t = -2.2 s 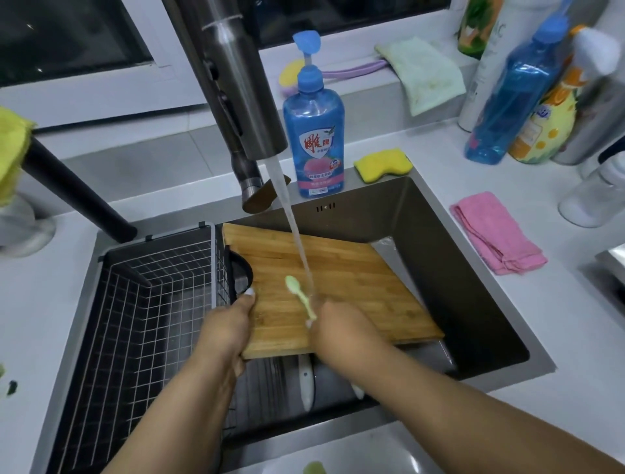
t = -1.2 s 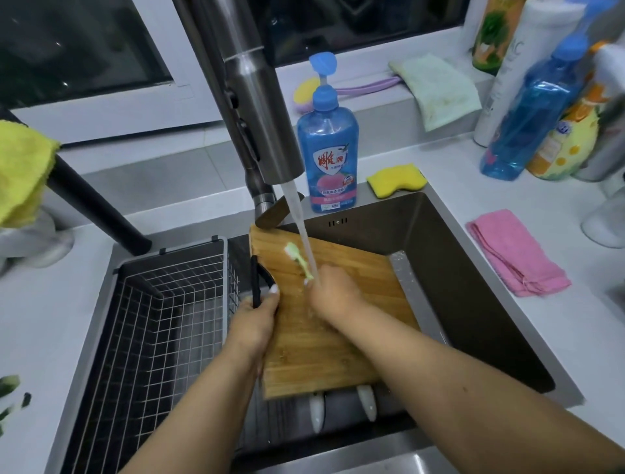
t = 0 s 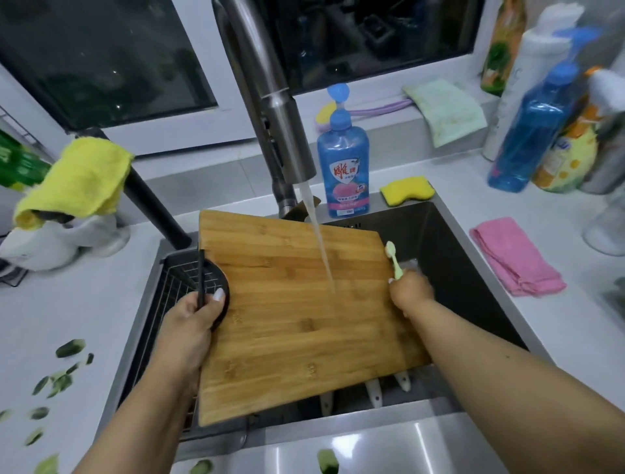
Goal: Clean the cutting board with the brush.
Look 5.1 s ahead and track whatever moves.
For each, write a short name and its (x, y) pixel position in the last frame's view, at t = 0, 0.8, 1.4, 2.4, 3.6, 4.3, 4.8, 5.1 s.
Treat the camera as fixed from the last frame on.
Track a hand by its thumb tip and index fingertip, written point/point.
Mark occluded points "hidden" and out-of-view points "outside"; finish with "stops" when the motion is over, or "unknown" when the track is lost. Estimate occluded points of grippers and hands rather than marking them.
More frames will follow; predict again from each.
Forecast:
bamboo cutting board: (308, 306) (295, 288) (298, 287) (311, 311) (336, 324) (336, 316) stops
light green toothbrush-style brush: (396, 268) (413, 285) (416, 272) (304, 297) (321, 278) (304, 271) (321, 314) (324, 336)
left hand: (225, 287)/(230, 298) (172, 277)/(191, 271) (125, 241)/(151, 269) (245, 323)/(244, 294) (299, 360)/(296, 298) (298, 346)/(297, 286) (296, 329)/(292, 286) (287, 303)/(291, 287)
right hand: (392, 278)/(400, 278) (399, 263)/(399, 281) (404, 267)/(400, 280) (315, 308)/(302, 280) (321, 284)/(322, 275) (303, 275)/(300, 255) (324, 321)/(315, 297) (331, 348)/(316, 324)

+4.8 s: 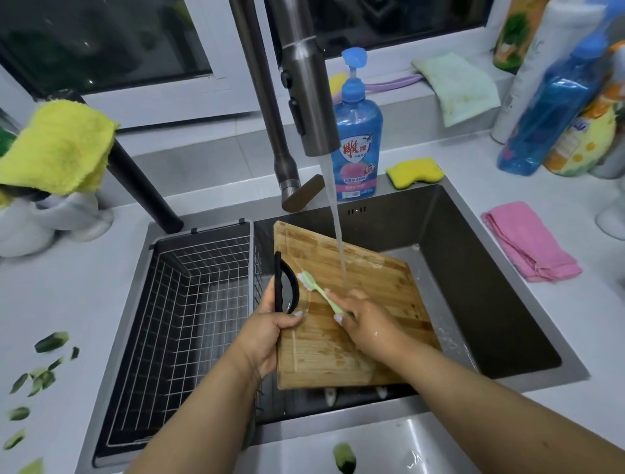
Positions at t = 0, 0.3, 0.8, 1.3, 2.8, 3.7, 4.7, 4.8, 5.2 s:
bamboo cutting board: (350, 302) (348, 304) (347, 301) (347, 296) (337, 299) (338, 300) (337, 303) stops
light green toothbrush-style brush: (330, 302) (333, 325) (333, 317) (332, 350) (351, 320) (355, 292) (360, 263) (353, 267) (342, 270)
left hand: (305, 319)/(300, 272) (295, 291)/(298, 273) (285, 284)/(293, 271) (282, 280)/(290, 269) (272, 283)/(276, 272) (276, 286)/(280, 273) (280, 287)/(278, 273) stops
right hand: (334, 309)/(323, 284) (342, 338)/(324, 313) (338, 322)/(317, 302) (345, 355)/(317, 337) (352, 329)/(336, 311) (350, 301)/(348, 289) (358, 266)/(356, 261) (351, 272)/(349, 261) (347, 277)/(340, 258)

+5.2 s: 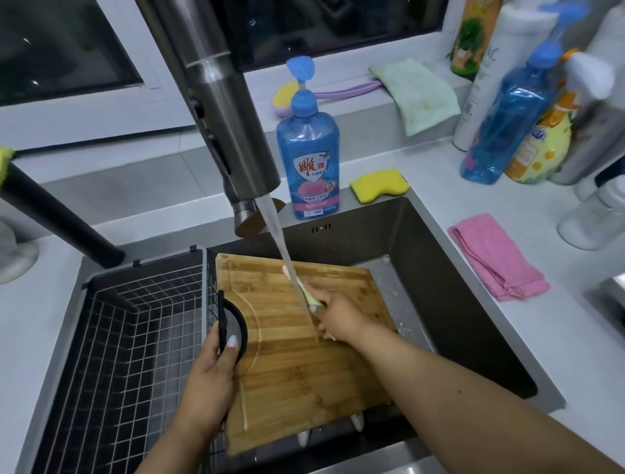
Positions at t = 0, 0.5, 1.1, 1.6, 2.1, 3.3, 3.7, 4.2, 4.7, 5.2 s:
bamboo cutting board: (304, 342) (305, 341) (304, 341) (304, 342) (303, 342) (310, 330) (310, 325) (313, 319) stops
light green toothbrush-style brush: (308, 295) (339, 294) (310, 299) (346, 296) (304, 303) (338, 318) (368, 331) (347, 358) (353, 371) (417, 338)
left hand: (236, 330)/(236, 311) (238, 331)/(242, 313) (238, 333)/(241, 314) (238, 333)/(243, 315) (238, 335)/(244, 315) (236, 312)/(249, 309) (232, 313)/(242, 310) (235, 307)/(240, 308) (241, 305)/(246, 309) (235, 308)/(240, 309)
right hand: (313, 304)/(305, 282) (341, 303)/(339, 284) (314, 305)/(310, 283) (346, 301)/(347, 287) (307, 314)/(302, 291) (348, 334)/(341, 306) (376, 344)/(365, 327) (354, 372)/(333, 340) (368, 385)/(339, 350) (429, 352)/(418, 343)

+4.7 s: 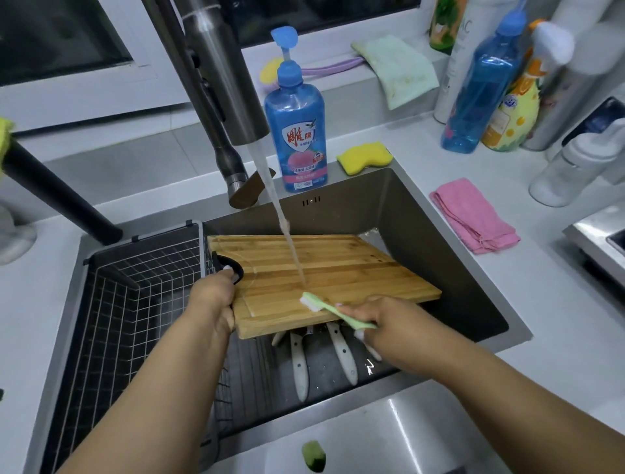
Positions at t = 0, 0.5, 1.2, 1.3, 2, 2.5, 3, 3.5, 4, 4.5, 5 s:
bamboo cutting board: (308, 280) (307, 284) (311, 295) (310, 294) (304, 296) (304, 298) (303, 299) (308, 299) stops
light green toothbrush-style brush: (344, 317) (402, 293) (273, 311) (266, 296) (267, 292) (276, 299) (289, 253) (237, 146) (179, 34) (186, 124) (201, 103)
metal pull-out faucet spray head: (228, 80) (228, 80) (228, 80) (228, 80) (228, 80) (228, 80) (228, 80) (228, 80) (226, 96) (205, 159) (225, 143)
left hand: (238, 270)/(244, 275) (233, 273)/(237, 276) (231, 288)/(244, 284) (231, 288)/(242, 283) (235, 292)/(242, 278) (237, 296)/(243, 282) stops
right hand: (357, 327)/(331, 300) (413, 303)/(404, 298) (277, 318)/(264, 292) (271, 301)/(258, 276) (270, 301)/(259, 271) (279, 307)/(270, 279) (287, 266)/(282, 250) (219, 191)/(235, 137) (182, 79)/(196, 89) (179, 174)/(190, 153) (201, 159)/(208, 134)

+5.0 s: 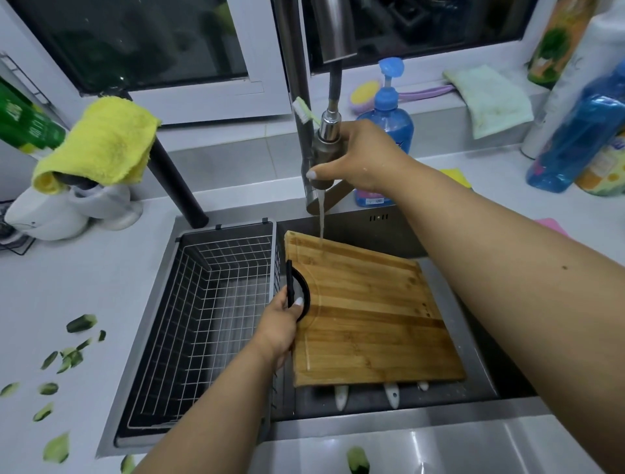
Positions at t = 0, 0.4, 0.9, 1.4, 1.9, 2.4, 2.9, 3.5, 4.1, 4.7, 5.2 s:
light green toothbrush-style brush: (314, 121) (343, 181) (336, 207) (356, 209) (385, 220) (406, 215) (345, 179) (391, 180) (362, 181) (368, 69) (417, 282)
metal pull-out faucet spray head: (325, 156) (325, 180) (317, 194) (334, 196) (357, 214) (388, 218) (357, 205) (405, 198) (355, 200) (352, 112) (351, 112)
left hand: (303, 298)/(308, 283) (299, 296)/(309, 284) (299, 298)/(307, 287) (299, 302)/(308, 285) (298, 299)/(305, 283) (300, 302)/(308, 284) (299, 298)/(306, 283) (300, 299)/(306, 283) (302, 297)/(310, 284) (302, 288)/(303, 297) (308, 258)/(314, 283)
right hand: (305, 168)/(312, 147) (303, 194)/(316, 181) (297, 207)/(307, 204) (313, 211)/(325, 207) (343, 233)/(354, 225) (375, 240)/(385, 225) (342, 222)/(350, 207) (389, 219)/(396, 200) (331, 209)/(341, 190) (344, 78)/(339, 104) (407, 286)/(408, 290)

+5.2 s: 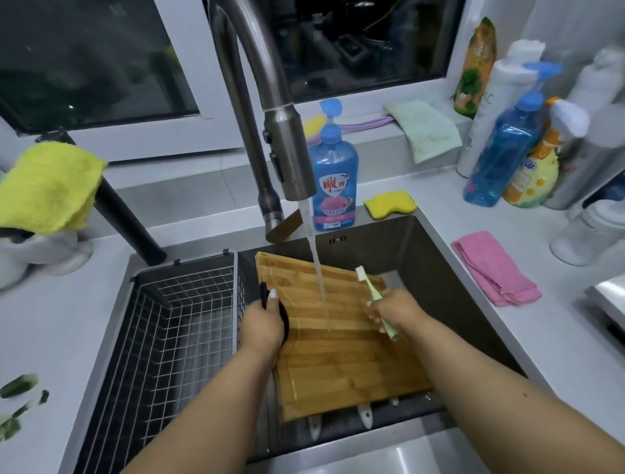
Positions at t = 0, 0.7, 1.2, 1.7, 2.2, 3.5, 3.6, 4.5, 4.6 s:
bamboo cutting board: (337, 333) (295, 321) (279, 297) (287, 303) (269, 336) (309, 339) (313, 337) (319, 333) (322, 331)
light green toothbrush-style brush: (377, 300) (409, 325) (400, 308) (402, 314) (391, 306) (276, 200) (268, 196) (275, 194) (274, 196)
metal pull-out faucet spray head: (291, 154) (291, 154) (291, 154) (291, 154) (291, 154) (265, 239) (256, 234) (266, 228) (261, 234)
left hand: (270, 287)/(279, 312) (196, 270)/(206, 303) (128, 260)/(164, 288) (135, 269)/(143, 272) (169, 336)/(204, 278) (244, 359)/(270, 321) (249, 348)/(275, 318) (258, 355)/(288, 320) (261, 351)/(290, 316)
right hand: (368, 305)/(369, 309) (388, 313)/(387, 319) (398, 283)/(390, 298) (385, 299)/(376, 307) (373, 306)/(383, 319) (247, 243)/(262, 228) (241, 237)/(255, 222) (251, 232)/(263, 216) (247, 237)/(259, 223)

